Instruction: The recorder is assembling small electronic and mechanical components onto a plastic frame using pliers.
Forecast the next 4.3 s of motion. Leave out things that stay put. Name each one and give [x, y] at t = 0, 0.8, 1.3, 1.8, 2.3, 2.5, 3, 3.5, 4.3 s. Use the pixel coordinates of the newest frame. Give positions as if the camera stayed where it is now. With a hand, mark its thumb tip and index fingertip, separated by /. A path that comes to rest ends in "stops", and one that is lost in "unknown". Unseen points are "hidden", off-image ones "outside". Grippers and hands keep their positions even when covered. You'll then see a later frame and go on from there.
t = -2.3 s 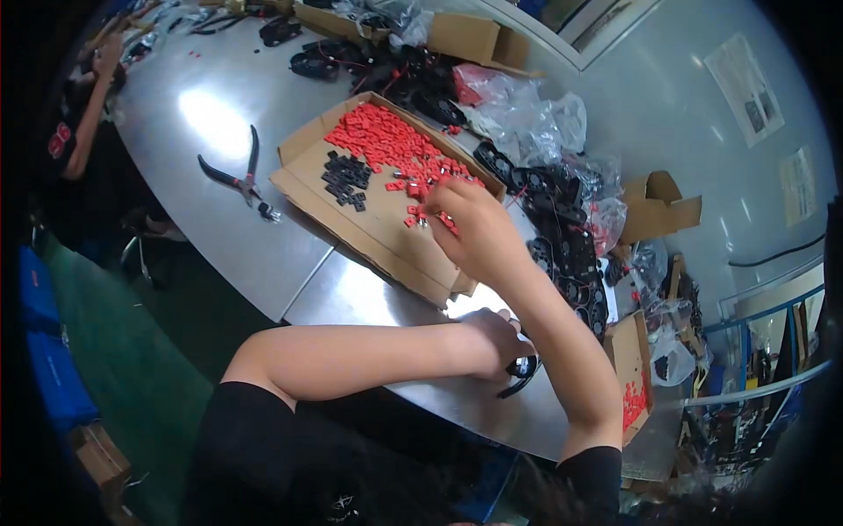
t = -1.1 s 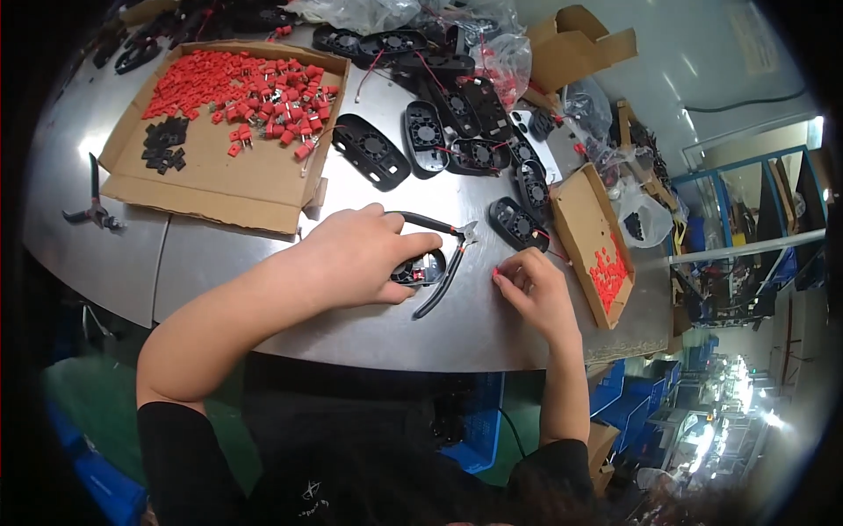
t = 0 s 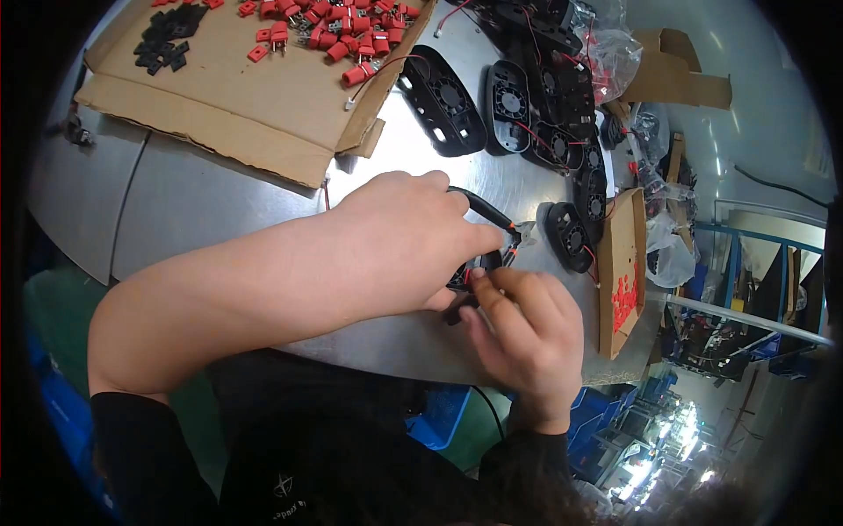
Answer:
black oval plastic housing: [472, 267] [474, 270] [471, 267] [482, 268] [479, 273] [479, 273] [487, 283] [487, 289] [473, 293]
black-handled cutting pliers: [504, 242] [504, 242] [468, 291] [608, 296] [549, 309] [538, 322] [547, 300] [637, 312] [627, 318]
left hand: [435, 292]/[487, 239] [439, 295]/[488, 240] [434, 288]/[467, 238] [434, 288]/[469, 243] [439, 283]/[463, 248] [434, 287]/[477, 246] [439, 290]/[450, 267] [444, 284]/[463, 260] [441, 288]/[459, 277]
right hand: [474, 308]/[481, 287] [467, 318]/[478, 279] [479, 311]/[485, 200] [670, 322]/[663, 228] [664, 425]/[651, 222] [628, 460]/[641, 243] [695, 342]/[584, 205] [695, 334]/[602, 308] [703, 320]/[565, 350]

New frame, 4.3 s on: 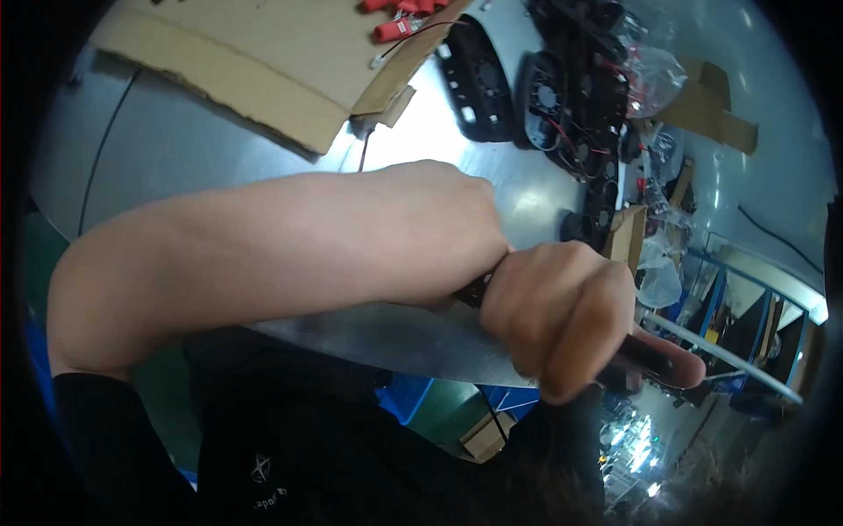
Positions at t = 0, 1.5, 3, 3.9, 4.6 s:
black oval plastic housing: [474, 289] [489, 281] [555, 207] [476, 305] [495, 300]
black-handled cutting pliers: [640, 354] [576, 370] [493, 314] [600, 381] [578, 376]
left hand: [441, 279]/[461, 269] [450, 300]/[507, 247] [516, 261]/[586, 181] [456, 327]/[486, 282] [470, 316]/[470, 278]
right hand: [708, 371]/[581, 380] [625, 472]/[642, 358] [532, 269]/[508, 192] [622, 469]/[629, 340] [623, 472]/[651, 350]

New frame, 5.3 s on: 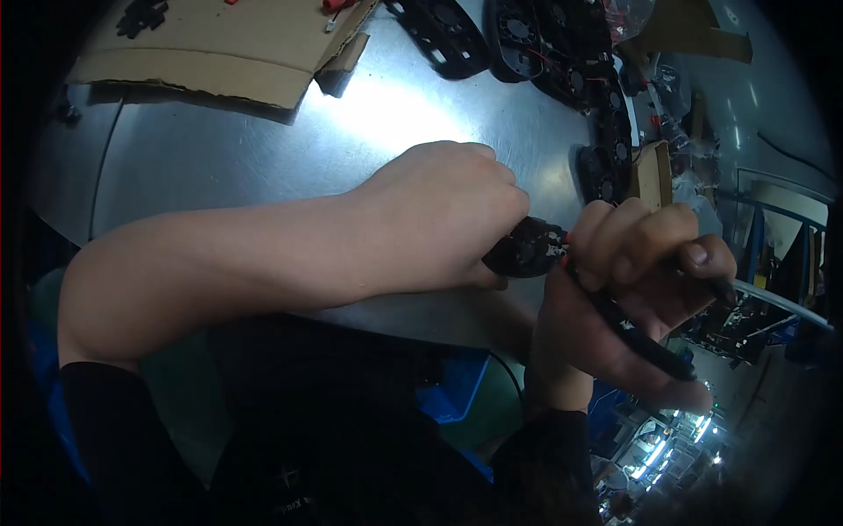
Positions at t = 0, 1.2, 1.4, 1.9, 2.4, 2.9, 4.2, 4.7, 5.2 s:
black oval plastic housing: [522, 249] [515, 243] [514, 246] [502, 266] [510, 264] [514, 243] [507, 233] [521, 243] [516, 227]
small red plastic clip: hidden hidden hidden [493, 246] [502, 241] [505, 226] [506, 219] stops
black-handled cutting pliers: [611, 296] [617, 268] [628, 266] [696, 275] [674, 302] [622, 306] [576, 337] [615, 316] [581, 329]
left hand: [493, 261]/[483, 227] [494, 256]/[487, 216] [500, 262]/[496, 217] [473, 291]/[485, 244] [482, 292]/[492, 240] [495, 277]/[493, 216] [486, 261]/[510, 209] [487, 256]/[522, 211] [487, 250]/[511, 201]
right hand: [684, 446]/[701, 246] [736, 366]/[663, 192] [738, 344]/[651, 239] [745, 269]/[628, 301] [740, 371]/[657, 303] [686, 411]/[672, 268] [575, 456]/[610, 309] [662, 430]/[656, 275] [602, 447]/[619, 295]

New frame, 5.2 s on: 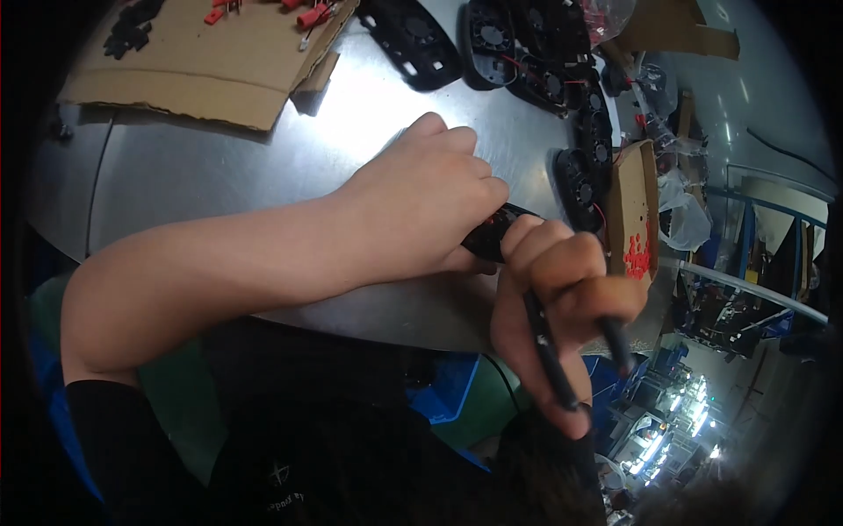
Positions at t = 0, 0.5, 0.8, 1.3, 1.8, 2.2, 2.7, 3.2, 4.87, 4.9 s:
black oval plastic housing: [491, 233] [490, 235] [486, 243] [497, 217] outside hidden hidden hidden hidden hidden
small red plastic clip: [483, 222] [483, 221] [480, 211] [475, 193] hidden hidden hidden hidden hidden hidden
black-handled cutting pliers: [548, 335] [567, 302] [567, 305] [590, 215] [418, 143] [403, 143] [399, 129] [499, 136] [495, 129] [495, 129]
black oval plastic housing: hidden hidden hidden outside outside outside outside outside [405, 163] [408, 165]
left hand: [463, 256]/[485, 207] [468, 258]/[475, 212] [460, 262]/[475, 219] [465, 246]/[482, 185] outside unknown
right hand: [572, 450]/[586, 302] [649, 417]/[625, 274] [652, 384]/[611, 277] [675, 327]/[650, 179] [425, 201]/[470, 139] [405, 195]/[453, 141] [405, 195]/[451, 118] [451, 164]/[524, 91] [454, 160]/[441, 139] [457, 160]/[444, 140]

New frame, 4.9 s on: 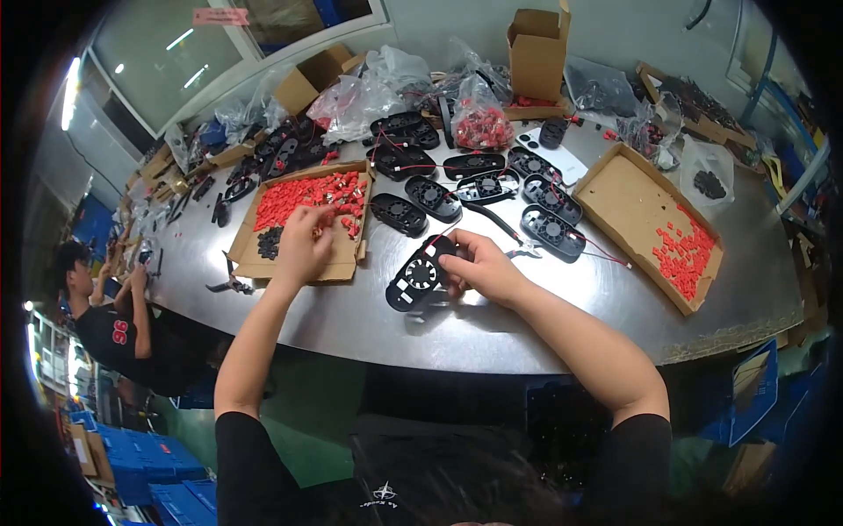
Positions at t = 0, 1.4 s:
black oval plastic housing: [421, 274] [491, 259]
left hand: [325, 229]/[331, 208] [450, 275]/[464, 270]
right hand: [438, 260]/[435, 254] [506, 213]/[490, 222]

